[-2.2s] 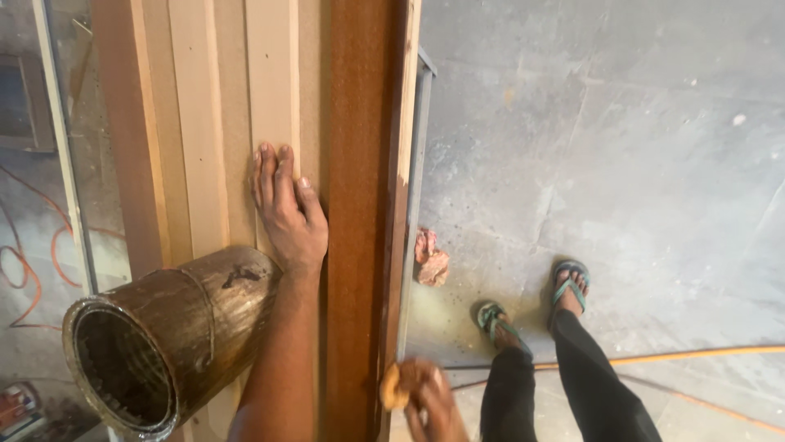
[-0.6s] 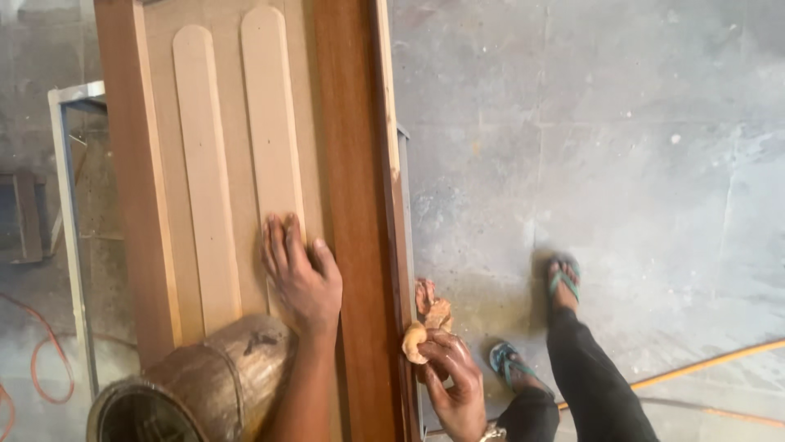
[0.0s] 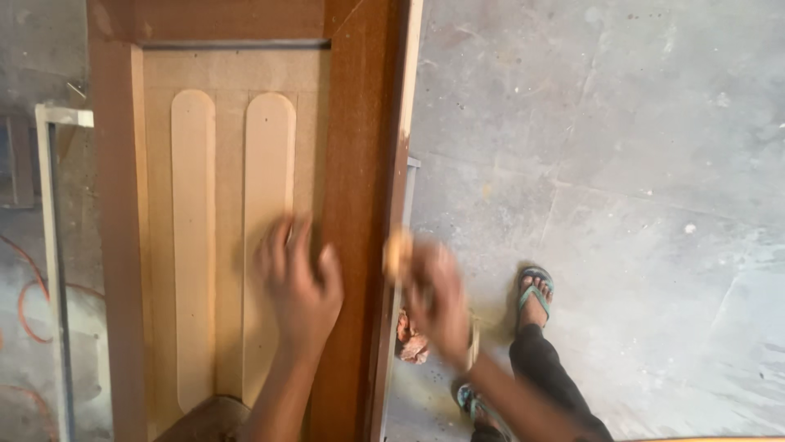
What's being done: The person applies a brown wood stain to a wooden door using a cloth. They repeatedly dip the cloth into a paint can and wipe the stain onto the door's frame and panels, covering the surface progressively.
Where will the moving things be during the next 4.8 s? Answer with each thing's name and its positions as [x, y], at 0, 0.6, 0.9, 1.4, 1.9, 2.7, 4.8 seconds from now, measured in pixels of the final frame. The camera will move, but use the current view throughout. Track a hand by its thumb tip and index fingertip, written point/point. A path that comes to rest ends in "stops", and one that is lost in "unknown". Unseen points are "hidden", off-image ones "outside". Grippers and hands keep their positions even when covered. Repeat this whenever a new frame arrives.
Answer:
small stain-soaked cloth: [396, 254] [395, 316] [399, 256] [408, 202] [422, 147] outside [374, 362]
left hand: [319, 247]/[301, 221] [316, 126]/[293, 98] [314, 126]/[292, 98] [317, 127]/[294, 100] [317, 126]/[295, 98] [317, 124]/[294, 97] [322, 135]/[319, 124]
right hand: [410, 277]/[405, 267] [410, 318]/[403, 312] [411, 258]/[406, 242] [418, 201]/[413, 192] [426, 150]/[429, 148] outside [391, 362]/[370, 352]

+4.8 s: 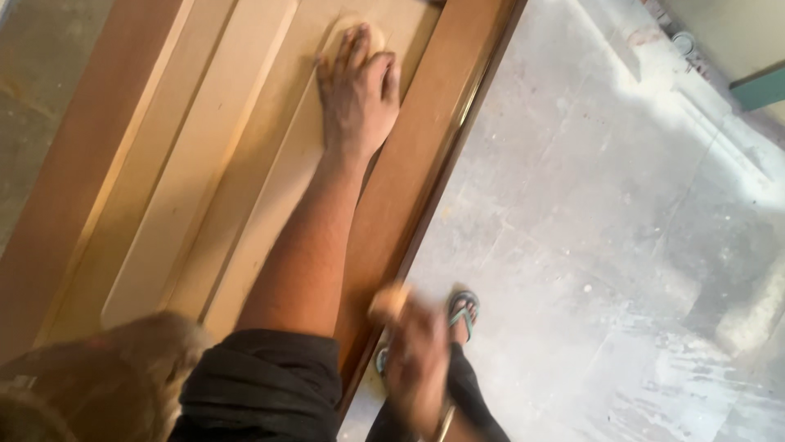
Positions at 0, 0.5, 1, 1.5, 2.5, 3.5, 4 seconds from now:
small stain-soaked cloth: [389, 303] [410, 260] outside outside outside outside [98, 359]
open metal paint can: [98, 387] [98, 387] [98, 387] [98, 387] [98, 387] [182, 359] [198, 284]
left hand: [398, 77]/[392, 69] [296, 422]/[280, 373] outside outside outside outside/[1, 441] [56, 407]/outside
right hand: [403, 308]/[390, 291] [417, 288]/[403, 271] outside outside outside [101, 439]/[119, 420] [100, 347]/[62, 352]

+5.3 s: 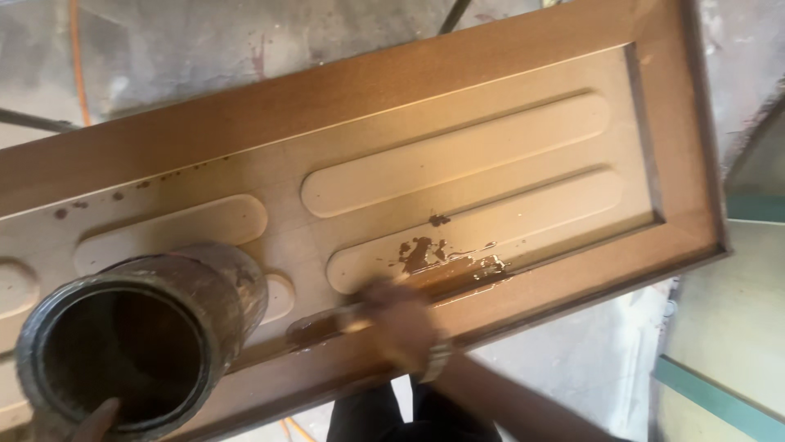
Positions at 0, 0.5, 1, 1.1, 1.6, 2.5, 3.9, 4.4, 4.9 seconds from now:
small stain-soaked cloth: [353, 314] [502, 262] [634, 214] [617, 224] [635, 190] [624, 48] [422, 92] [505, 91] [306, 144]
open metal paint can: [141, 338] [182, 309] stops
left hand: [106, 404]/[77, 361] [361, 345]/[343, 318] [523, 190]/[517, 156] [533, 185]/[525, 150] [533, 180]/[518, 136] [532, 177]/[517, 141] [468, 190]/[457, 184] [335, 228]/[318, 203] [333, 234]/[314, 221]
right hand: [381, 320]/[367, 318] [523, 265]/[511, 257] [643, 219]/[629, 215] [630, 231]/[613, 219] [650, 189]/[651, 175] [625, 68]/[631, 54] [416, 126]/[407, 113] [506, 106]/[504, 83] [328, 171]/[308, 153]

